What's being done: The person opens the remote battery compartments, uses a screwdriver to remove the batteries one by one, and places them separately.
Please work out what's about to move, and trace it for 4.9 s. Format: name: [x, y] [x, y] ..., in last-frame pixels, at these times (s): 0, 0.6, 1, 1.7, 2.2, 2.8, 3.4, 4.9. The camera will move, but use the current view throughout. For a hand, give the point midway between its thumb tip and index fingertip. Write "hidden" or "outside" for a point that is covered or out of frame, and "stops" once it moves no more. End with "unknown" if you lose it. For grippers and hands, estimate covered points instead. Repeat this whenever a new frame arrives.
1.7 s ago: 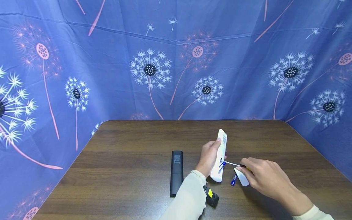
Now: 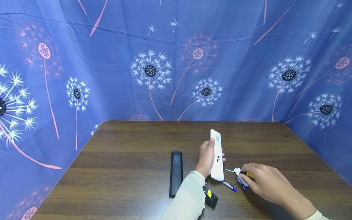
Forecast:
white remote control: [217, 155] [213, 160] [214, 162] [211, 163] [209, 165] [210, 165] [209, 165] [208, 161]
yellow-handled screwdriver: [247, 174] [248, 174] [250, 176] [251, 171] [251, 164] [259, 162] [259, 162] [258, 165]
left hand: [219, 142] [215, 146] [216, 148] [210, 149] [208, 149] [209, 149] [208, 149] [207, 145]
right hand: [245, 179] [245, 179] [246, 179] [245, 174] [246, 166] [258, 165] [262, 167] [262, 170]

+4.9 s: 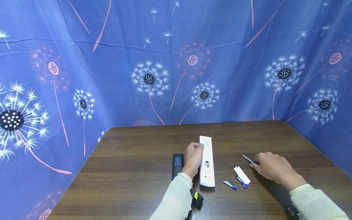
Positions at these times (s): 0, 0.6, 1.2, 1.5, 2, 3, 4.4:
white remote control: [207, 161] [209, 159] [213, 159] [215, 161] stops
yellow-handled screwdriver: [255, 163] [282, 174] stops
left hand: [205, 146] [208, 144] [211, 145] [213, 146] [213, 147] [213, 150] [202, 146]
right hand: [260, 168] [251, 165] [245, 168] [245, 171] [244, 172] [242, 172] [230, 170]

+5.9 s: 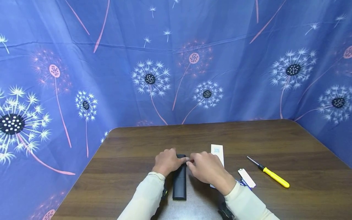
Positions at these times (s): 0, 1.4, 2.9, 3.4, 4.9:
black remote control: [180, 177] [185, 165] [186, 151] [186, 151] [182, 151]
black battery cover: [179, 188] [189, 178] [189, 163] [190, 162] [185, 162]
left hand: [185, 160] [187, 147] [191, 132] [190, 132] [186, 133]
right hand: [192, 164] [191, 169] [190, 154] [188, 154] [182, 152]

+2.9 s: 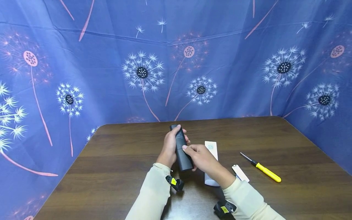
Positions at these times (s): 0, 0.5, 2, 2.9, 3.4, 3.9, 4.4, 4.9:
right hand: [185, 152] [184, 151] [177, 150] stops

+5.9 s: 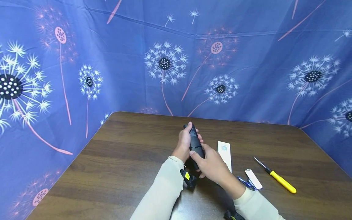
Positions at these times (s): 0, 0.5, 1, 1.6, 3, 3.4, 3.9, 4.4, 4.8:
black battery cover: [198, 153] [197, 154] [197, 155] [198, 156] [203, 156] [206, 158] [205, 162] [207, 165] [207, 171]
right hand: [197, 149] [198, 149] [197, 154] [198, 155] [203, 153] [206, 156] [204, 159] [206, 163] [206, 168]

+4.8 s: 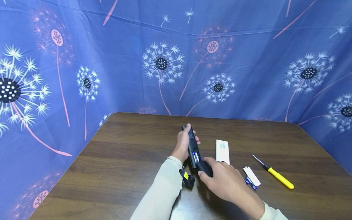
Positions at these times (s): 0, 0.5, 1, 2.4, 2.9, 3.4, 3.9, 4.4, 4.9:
black battery cover: [205, 169] [207, 173] [209, 177] [219, 193] [219, 195] [218, 195] [218, 195] [221, 197] [221, 197]
right hand: [204, 166] [207, 172] [207, 176] [220, 195] [221, 199] [221, 199] [224, 195] [232, 191] [243, 184]

